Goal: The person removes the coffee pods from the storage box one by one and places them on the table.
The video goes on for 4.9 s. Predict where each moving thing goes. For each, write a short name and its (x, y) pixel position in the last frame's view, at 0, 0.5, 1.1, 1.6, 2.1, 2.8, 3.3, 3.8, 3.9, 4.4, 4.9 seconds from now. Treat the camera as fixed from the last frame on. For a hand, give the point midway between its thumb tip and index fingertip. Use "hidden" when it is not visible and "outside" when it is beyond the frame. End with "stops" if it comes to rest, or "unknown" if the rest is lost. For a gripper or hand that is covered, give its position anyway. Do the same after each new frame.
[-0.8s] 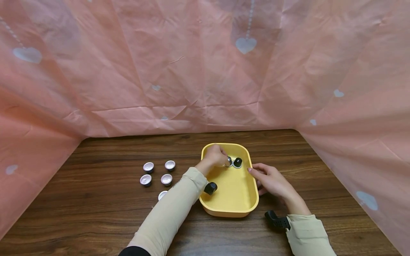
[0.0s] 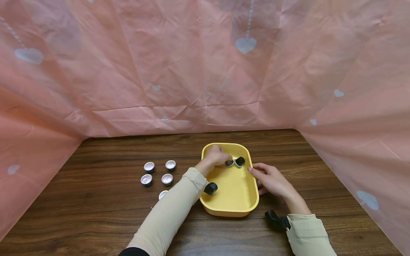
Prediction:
black coffee pod with silver lid: (229, 163) (226, 162) (227, 157) (228, 158) (229, 155) (231, 151) (229, 148) (229, 152) (229, 153) (222, 159) (212, 167)
left hand: (231, 159) (224, 159) (227, 160) (229, 163) (231, 164) (236, 154) (235, 150) (235, 155) (236, 155) (229, 161) (218, 168)

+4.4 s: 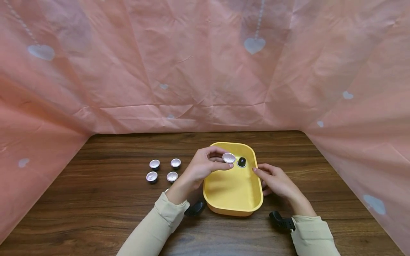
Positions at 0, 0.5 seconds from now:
black coffee pod with silver lid: (229, 159) (218, 167)
left hand: (235, 161) (224, 168)

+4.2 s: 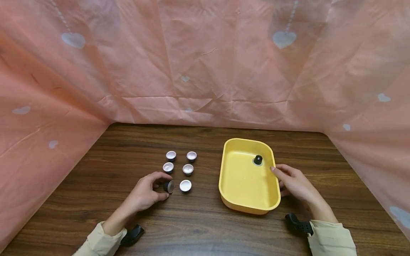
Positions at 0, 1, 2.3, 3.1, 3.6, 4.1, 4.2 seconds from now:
left hand: (174, 188) (175, 184) (171, 185) (173, 185) (159, 165) (169, 164) (174, 162)

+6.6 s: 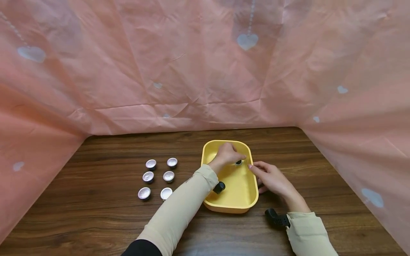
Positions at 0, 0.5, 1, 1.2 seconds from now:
left hand: (245, 157) (247, 160) (239, 158) (230, 155)

